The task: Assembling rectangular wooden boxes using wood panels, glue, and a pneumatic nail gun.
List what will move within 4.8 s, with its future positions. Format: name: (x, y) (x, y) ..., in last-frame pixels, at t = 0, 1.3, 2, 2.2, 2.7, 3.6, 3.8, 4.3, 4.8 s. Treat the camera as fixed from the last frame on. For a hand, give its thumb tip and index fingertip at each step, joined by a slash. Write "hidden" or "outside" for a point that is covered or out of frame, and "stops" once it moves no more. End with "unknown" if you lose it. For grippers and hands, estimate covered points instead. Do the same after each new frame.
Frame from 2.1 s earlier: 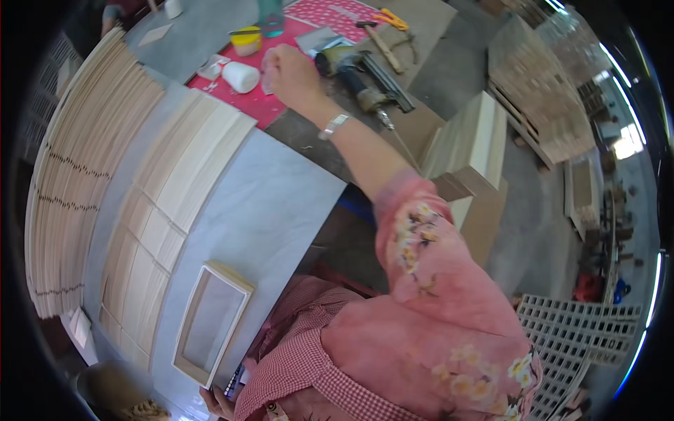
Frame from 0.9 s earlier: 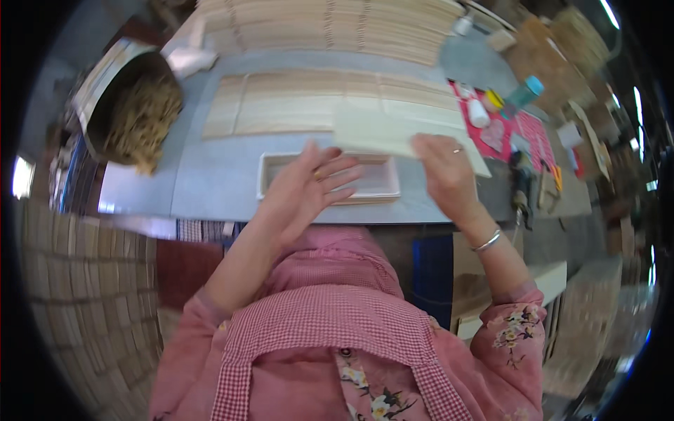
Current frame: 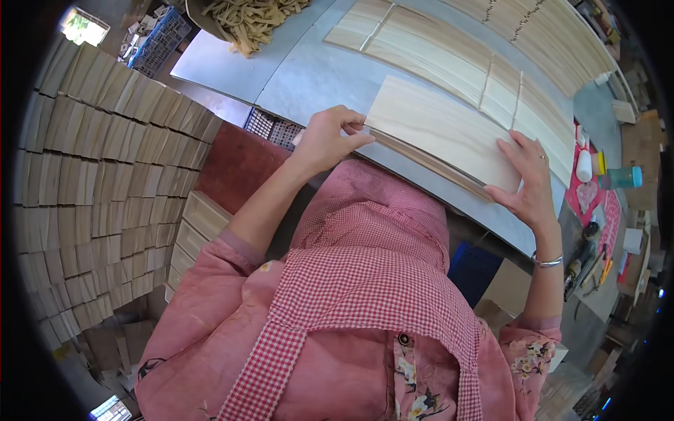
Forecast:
rectangular wooden box frame: (432, 164) (432, 164) (430, 169) (430, 167) (453, 171) (491, 179) hidden hidden hidden
flat wooden panel: (442, 132) (444, 141) (444, 145) (442, 143) (462, 148) (453, 147) (455, 147) (448, 139) (444, 138)
yellow pneumatic nail gun: (582, 256) (582, 256) (582, 256) (582, 256) (582, 256) (582, 256) (584, 250) (590, 252) (541, 251)
left hand: (365, 133)/(362, 123) (361, 135)/(359, 127) (349, 131)/(346, 124) (348, 133)/(345, 122) (461, 193)/(479, 167) (466, 188)/(478, 164) (469, 187)/(478, 163) (481, 191)/(487, 167) (484, 192)/(493, 165)
right hand: (492, 187)/(501, 141) (487, 183)/(499, 156) (493, 206)/(494, 207) (492, 204)/(494, 207) (500, 168)/(506, 165) (572, 251)/(582, 254) (571, 255)/(582, 258) (582, 258)/(580, 265) (527, 259)/(533, 257)

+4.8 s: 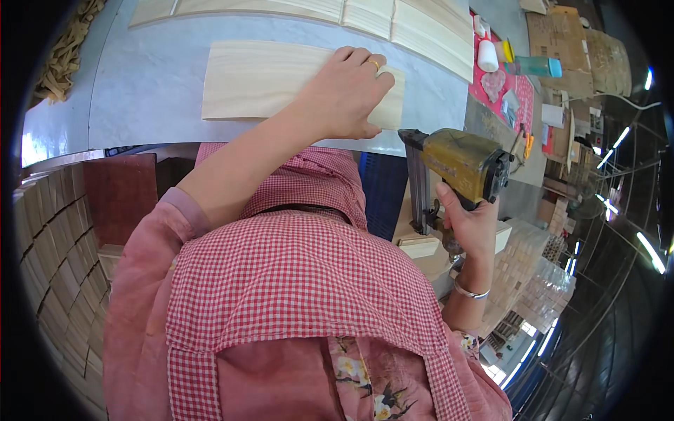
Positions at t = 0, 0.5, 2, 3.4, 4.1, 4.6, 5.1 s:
flat wooden panel: (300, 84) (300, 88) (297, 92) (365, 84) (374, 81) (375, 78) (371, 69)
yellow pneumatic nail gun: (458, 174) (457, 169) (464, 97) (456, 155) (404, 152) (410, 157) (402, 117)
left hand: (372, 117)/(376, 86) (374, 118)/(380, 83) (372, 129)/(377, 88) (318, 108)/(323, 76) (309, 120)/(322, 64) (313, 118)/(317, 43) (313, 122)/(300, 44)
right hand: (443, 187)/(450, 181) (438, 181)/(444, 176) (451, 111)/(458, 119) (439, 167)/(444, 164) (383, 181)/(396, 161) (377, 189)/(393, 176) (374, 139)/(388, 142)

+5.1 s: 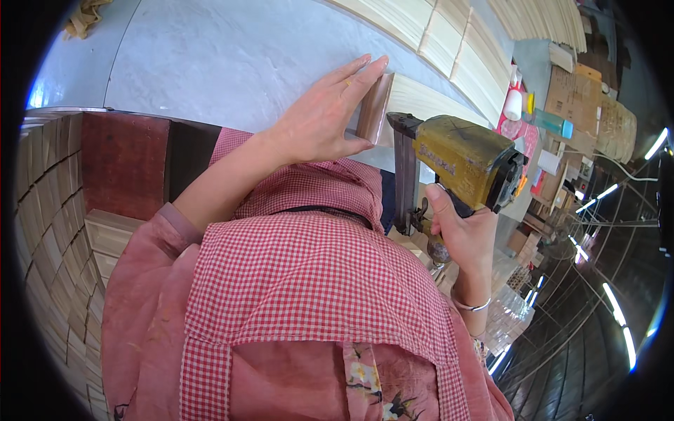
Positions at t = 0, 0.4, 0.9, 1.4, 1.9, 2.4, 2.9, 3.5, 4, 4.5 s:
rectangular wooden box frame: (375, 108) (372, 109) (372, 109) (372, 109) (360, 104) (358, 103) (361, 94) (133, 84) (104, 162) (130, 194)
flat wooden panel: (434, 108) (416, 118) (416, 118) (416, 118) (432, 125) (430, 125) (436, 124) (142, 76) (112, 146) (132, 186)
yellow pneumatic nail gun: (458, 168) (461, 156) (477, 119) (494, 132) (503, 150) (502, 142) (523, 151) (484, 158) (496, 167) (496, 167)
left hand: (364, 138)/(383, 64) (349, 128)/(361, 56) (323, 105)/(329, 53) (326, 109)/(341, 64) (416, 144)/(432, 118) (415, 145)/(427, 119) (417, 144)/(432, 117) (115, 125)/(133, 111) (143, 182)/(126, 170) (178, 207)/(168, 203)
right hand: (435, 183)/(439, 184) (441, 174)/(448, 177) (459, 145)/(470, 129) (476, 143)/(479, 151) (490, 165)/(491, 173) (490, 154)/(492, 157) (509, 160)/(510, 164) (479, 168)/(492, 165) (512, 158)/(514, 160) (500, 119)/(511, 114)

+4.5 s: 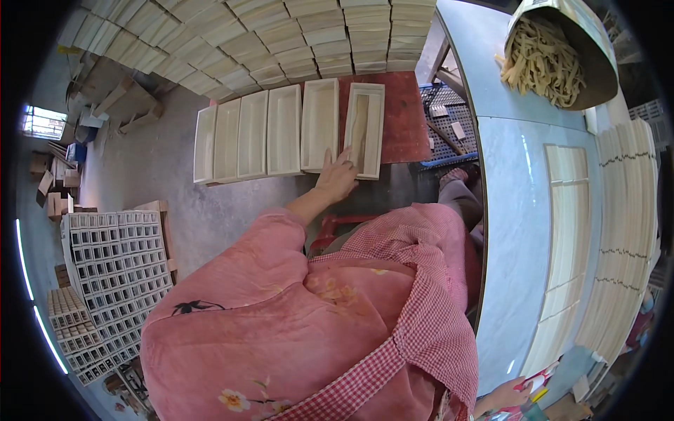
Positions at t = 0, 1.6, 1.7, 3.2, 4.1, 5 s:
rectangular wooden box frame: (364, 131) (371, 151) stops
grooved wooden strip that folds into a frame: hidden (558, 280) (557, 280) (531, 272) (524, 270) (520, 287)
left hand: (354, 179)/(355, 169) (535, 173)/(542, 176) (532, 181)/(539, 183) (528, 229)/(543, 205) (489, 225)/(535, 203) (498, 240)/(540, 229)
right hand: (523, 380)/(530, 384) (522, 364)/(529, 364) (522, 362)/(529, 363) (512, 290)/(528, 291) (502, 329)/(538, 314) (489, 348)/(527, 337)

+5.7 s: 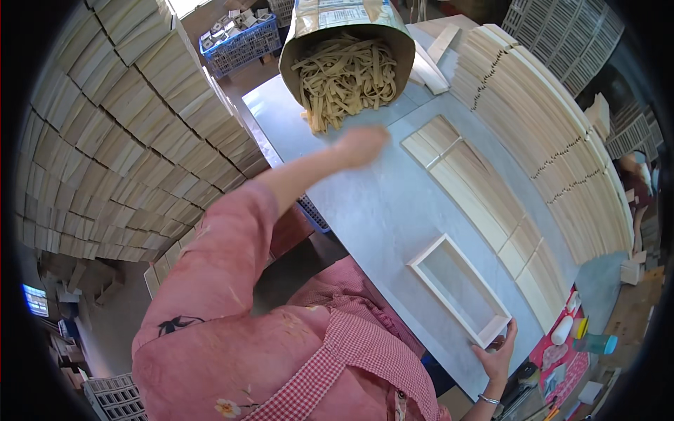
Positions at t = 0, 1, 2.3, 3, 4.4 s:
grooved wooden strip that folds into a frame: (460, 290) (476, 306) (453, 289) (456, 281) (457, 274)
tan rubber band: hidden (470, 329) (444, 298) (439, 298) (442, 288)
left hand: (370, 160)/(379, 143) (459, 326)/(464, 322) (385, 260)/(395, 242) (400, 245)/(414, 242) (431, 219)/(425, 222)
right hand: (473, 350)/(510, 318) (446, 331)/(481, 306) (465, 347)/(478, 357) (483, 340)/(486, 331) (512, 305)/(501, 308)

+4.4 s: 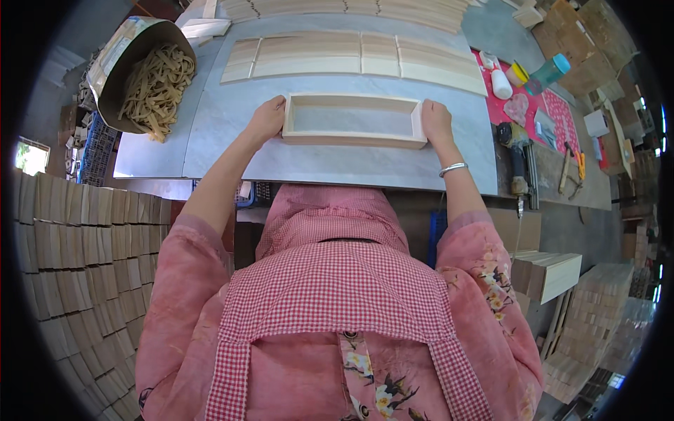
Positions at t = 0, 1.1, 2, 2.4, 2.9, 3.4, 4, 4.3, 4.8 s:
grooved wooden strip that folds into a frame: (354, 120) (348, 125) (349, 129) (343, 138) (351, 122) stops
tan rubber band: (353, 140) (329, 145) hidden hidden hidden hidden hidden hidden hidden
white glue bottle with red nozzle: (501, 83) (501, 83) (501, 83) (499, 83) (503, 82) (380, 94) (396, 92) (387, 103) (385, 98)
pink cloth rag: (516, 108) (516, 108) (516, 108) (516, 108) (516, 108) (512, 109) (445, 92) (471, 93) (513, 104)
left hand: (287, 104)/(287, 111) (397, 145)/(400, 139) (276, 143)/(276, 143) (271, 152)/(270, 148) (321, 128)/(315, 107) (398, 109)/(384, 94) (393, 105)/(388, 80) (392, 117)/(395, 87) (406, 102)/(394, 85)
right hand: (426, 99)/(424, 112) (417, 157)/(419, 142) (422, 151)/(422, 152) (495, 90)/(509, 90) (493, 94)/(509, 95) (505, 103)/(511, 92) (443, 83)/(450, 71) (495, 79)/(491, 79) (504, 94)/(510, 91)

